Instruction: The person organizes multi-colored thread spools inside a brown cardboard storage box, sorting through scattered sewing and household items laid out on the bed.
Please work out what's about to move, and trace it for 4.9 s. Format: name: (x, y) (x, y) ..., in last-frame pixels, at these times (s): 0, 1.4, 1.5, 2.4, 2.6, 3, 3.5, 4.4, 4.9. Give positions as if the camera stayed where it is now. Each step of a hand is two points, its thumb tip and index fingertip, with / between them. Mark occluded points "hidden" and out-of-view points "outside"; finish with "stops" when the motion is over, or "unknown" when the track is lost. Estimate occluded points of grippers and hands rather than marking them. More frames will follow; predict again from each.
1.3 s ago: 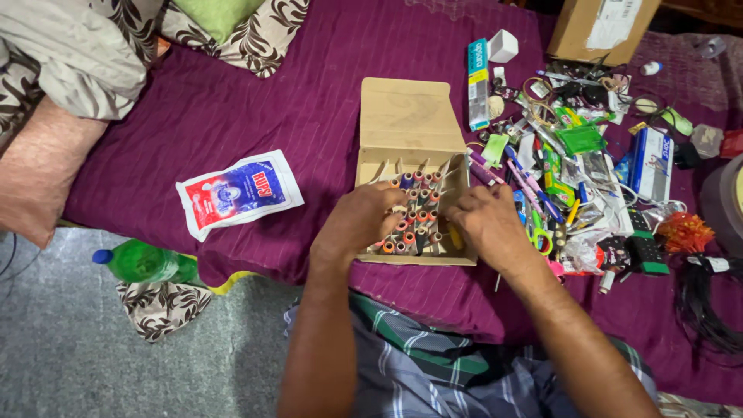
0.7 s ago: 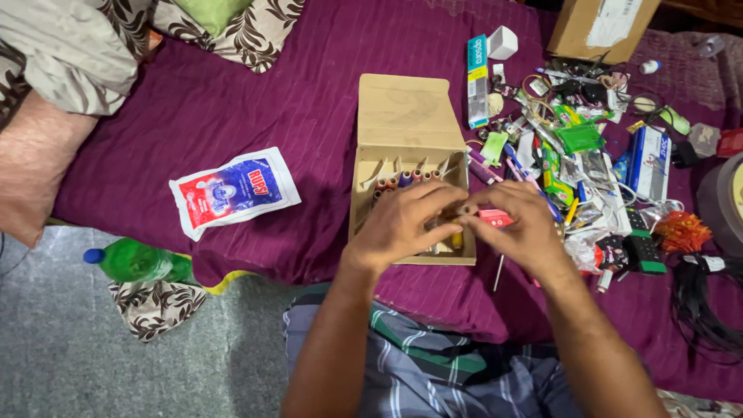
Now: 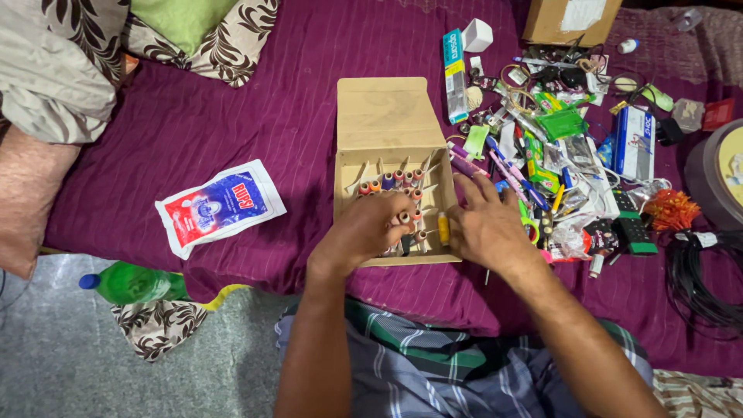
yellow thread spool: (402, 218) (378, 203) (379, 203) (383, 205) (384, 206) (385, 208) (380, 205) (372, 201) (372, 201)
left hand: (411, 230)/(411, 211) (393, 200)/(389, 192) (394, 201)/(390, 194) (397, 203)/(393, 195) (397, 203)/(393, 196) (398, 205)/(395, 196) (380, 189)/(377, 182) (361, 168)/(357, 168) (373, 174)/(368, 171)
right hand: (454, 240)/(451, 214) (437, 254)/(425, 224) (435, 257)/(422, 225) (420, 246)/(409, 229) (420, 248)/(412, 236) (416, 248)/(417, 240) (459, 211)/(452, 197) (453, 238)/(434, 216) (443, 241)/(431, 221)

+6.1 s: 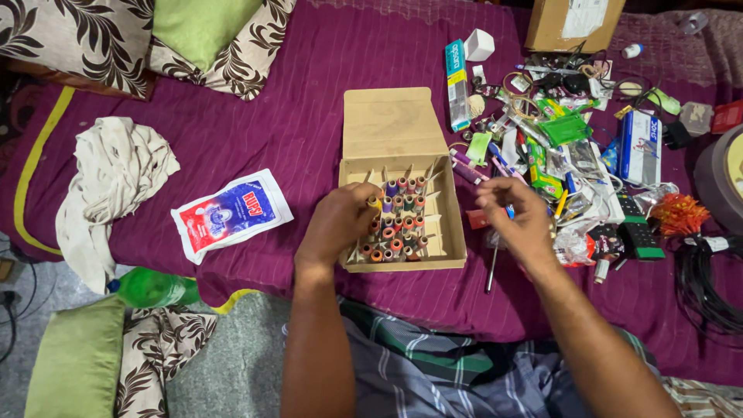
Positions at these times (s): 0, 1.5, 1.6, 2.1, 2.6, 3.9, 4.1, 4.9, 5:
yellow thread spool: (374, 203) (378, 206) (376, 203) (379, 188) hidden hidden hidden (380, 198) (380, 198)
left hand: (378, 209)/(379, 193) (372, 199)/(369, 195) (369, 193)/(366, 192) (369, 187)/(370, 176) (396, 210)/(400, 199) (393, 206)/(399, 208) (390, 206)/(399, 204) (383, 175)/(376, 177) (388, 180)/(380, 181)
right hand: (484, 201)/(485, 188) (513, 187)/(512, 179) (513, 186)/(513, 179) (511, 191)/(510, 183) (506, 194)/(503, 186) (497, 198)/(494, 192) (496, 200)/(494, 193) (491, 182)/(493, 166) (471, 190)/(476, 164)

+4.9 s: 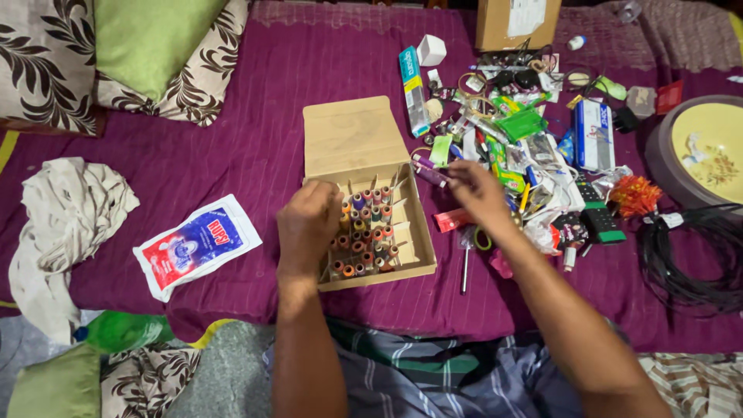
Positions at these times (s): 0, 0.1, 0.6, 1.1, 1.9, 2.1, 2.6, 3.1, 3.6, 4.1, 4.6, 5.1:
purple thread spool: (425, 164) (425, 164) (440, 172) (455, 180) (436, 188) (430, 190) (390, 229) (341, 190) (349, 202) (359, 205) stops
dark purple thread spool: (431, 176) (431, 176) (422, 186) (467, 173) (462, 185) (457, 210) (422, 248) (437, 209) (435, 205) (432, 204) (426, 205) (421, 208)
left hand: (340, 190)/(333, 193) (345, 194)/(337, 196) (354, 200)/(345, 201) (349, 197)/(340, 197) (321, 185)/(317, 187) (357, 204)/(353, 186) (385, 230)/(386, 219) (331, 188)/(328, 176) (347, 198)/(341, 189) (356, 204)/(354, 195) (358, 199)/(356, 191) (357, 200)/(355, 190)
right hand: (452, 183)/(452, 168) (435, 193)/(436, 167) (429, 200)/(431, 178) (461, 183)/(461, 173) (457, 192)/(454, 180) (440, 206)/(436, 200) (408, 248)/(400, 239) (429, 216)/(427, 198) (438, 213)/(430, 195) (433, 213)/(430, 194) stops

